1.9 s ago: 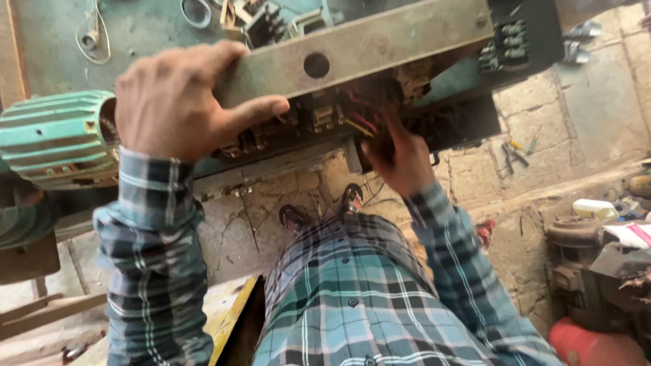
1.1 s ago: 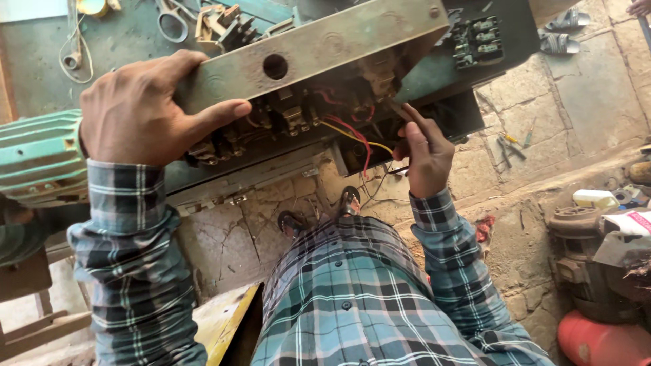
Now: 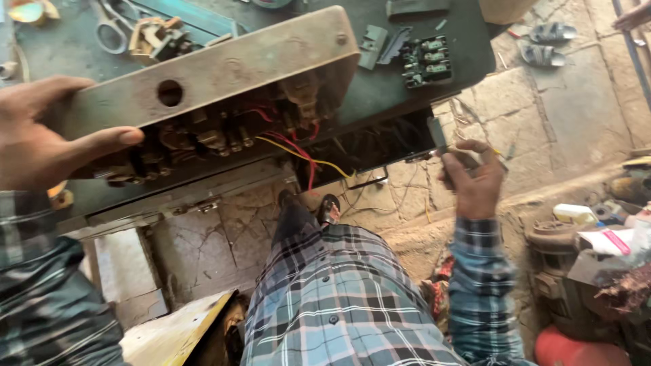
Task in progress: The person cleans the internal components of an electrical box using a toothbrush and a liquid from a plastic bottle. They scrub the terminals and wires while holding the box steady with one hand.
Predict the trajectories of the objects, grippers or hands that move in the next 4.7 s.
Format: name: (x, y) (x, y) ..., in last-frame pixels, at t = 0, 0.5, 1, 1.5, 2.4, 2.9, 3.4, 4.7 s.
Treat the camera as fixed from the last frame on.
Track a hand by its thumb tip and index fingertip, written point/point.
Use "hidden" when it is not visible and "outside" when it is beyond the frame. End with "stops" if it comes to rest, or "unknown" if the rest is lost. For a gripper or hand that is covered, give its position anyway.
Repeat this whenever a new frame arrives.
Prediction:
small flat dark abrasive strip: (441, 146) (406, 207) (395, 154) (367, 145) (324, 126) hidden hidden hidden
left hand: (139, 137)/(107, 97) (137, 139)/(116, 101) (142, 133)/(108, 90) (148, 134)/(105, 95) (145, 134)/(113, 102) (145, 136)/(110, 103) (152, 138)/(114, 102) (156, 131)/(111, 95)
right hand: (448, 155)/(458, 142) (412, 209)/(412, 203) (398, 178)/(398, 159) (361, 144)/(373, 142) (319, 132)/(320, 109) (314, 126)/(310, 105) (306, 137)/(315, 91) (290, 142)/(314, 90)

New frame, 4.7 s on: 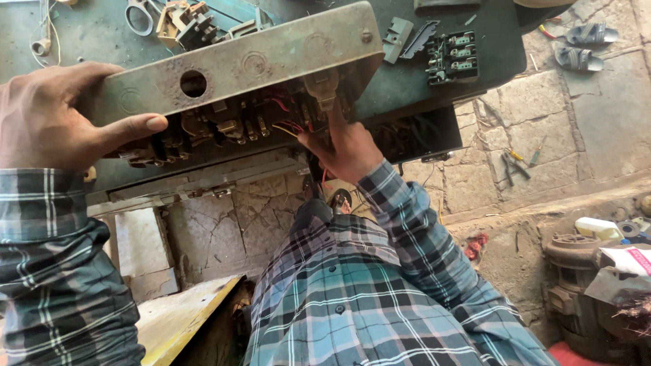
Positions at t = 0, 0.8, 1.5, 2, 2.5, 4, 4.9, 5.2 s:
rusty metal electrical box: (216, 87) (219, 95) (225, 95) (222, 92) (236, 87) (229, 98) stops
left hand: (167, 123)/(123, 82) (169, 127)/(128, 95) (165, 131)/(127, 98) (257, 78)/(198, 89) (329, 82)/(267, 61) (331, 93)/(265, 76) stops
right hand: (303, 139)/(332, 86) (311, 147)/(328, 98) (307, 146)/(322, 114) (321, 141)/(336, 92) (332, 147)/(354, 87) (335, 148)/(352, 103) (332, 144)/(342, 132) (331, 146)/(343, 129)

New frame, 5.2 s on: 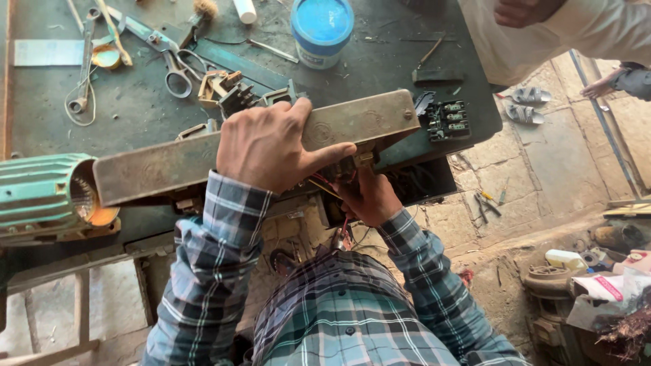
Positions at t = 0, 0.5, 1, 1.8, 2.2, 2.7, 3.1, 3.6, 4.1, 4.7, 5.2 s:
right hand: (337, 188)/(346, 173) (342, 191)/(349, 157) (341, 195)/(360, 146) (345, 192)/(360, 148) (343, 193)/(358, 148) (341, 193)/(359, 146) (339, 192)/(349, 164) (341, 193)/(351, 155) (342, 193)/(362, 143) (340, 193)/(354, 154) (339, 191)/(350, 152)

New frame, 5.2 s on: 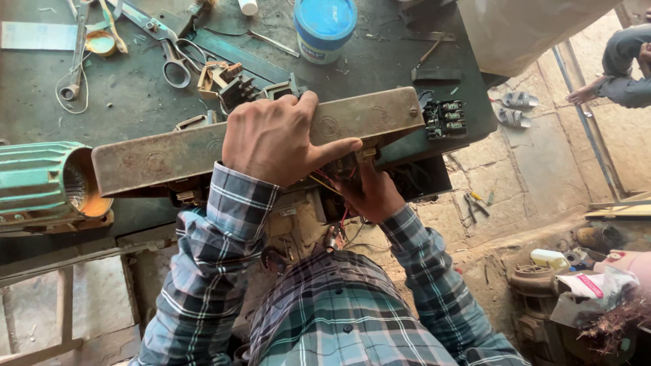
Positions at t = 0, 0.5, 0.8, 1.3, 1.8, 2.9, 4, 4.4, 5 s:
right hand: (340, 186)/(352, 147) (339, 187)/(349, 150) (340, 188)/(351, 153) (338, 191)/(350, 153) (336, 194)/(347, 156) stops

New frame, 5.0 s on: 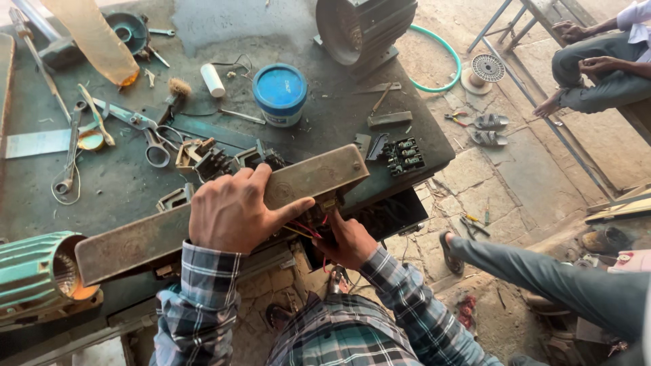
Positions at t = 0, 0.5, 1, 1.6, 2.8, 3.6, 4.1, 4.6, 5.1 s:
right hand: (316, 239)/(325, 190) (313, 237)/(319, 200) (314, 237)/(323, 192) (318, 239)/(327, 191) (320, 233)/(331, 185) (317, 231)/(322, 198) (315, 230)/(319, 204) (321, 230)/(327, 187) (319, 229)/(321, 197)

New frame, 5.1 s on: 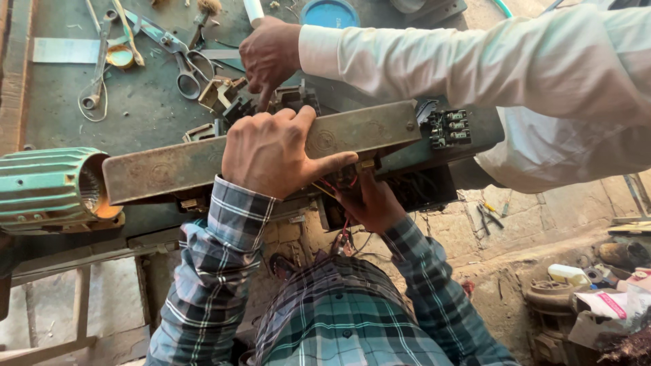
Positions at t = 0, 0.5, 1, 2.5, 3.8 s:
right hand: (340, 197)/(348, 163) (341, 199)/(352, 160) (343, 202)/(358, 154) (340, 200)/(349, 171) (342, 201)/(355, 160)

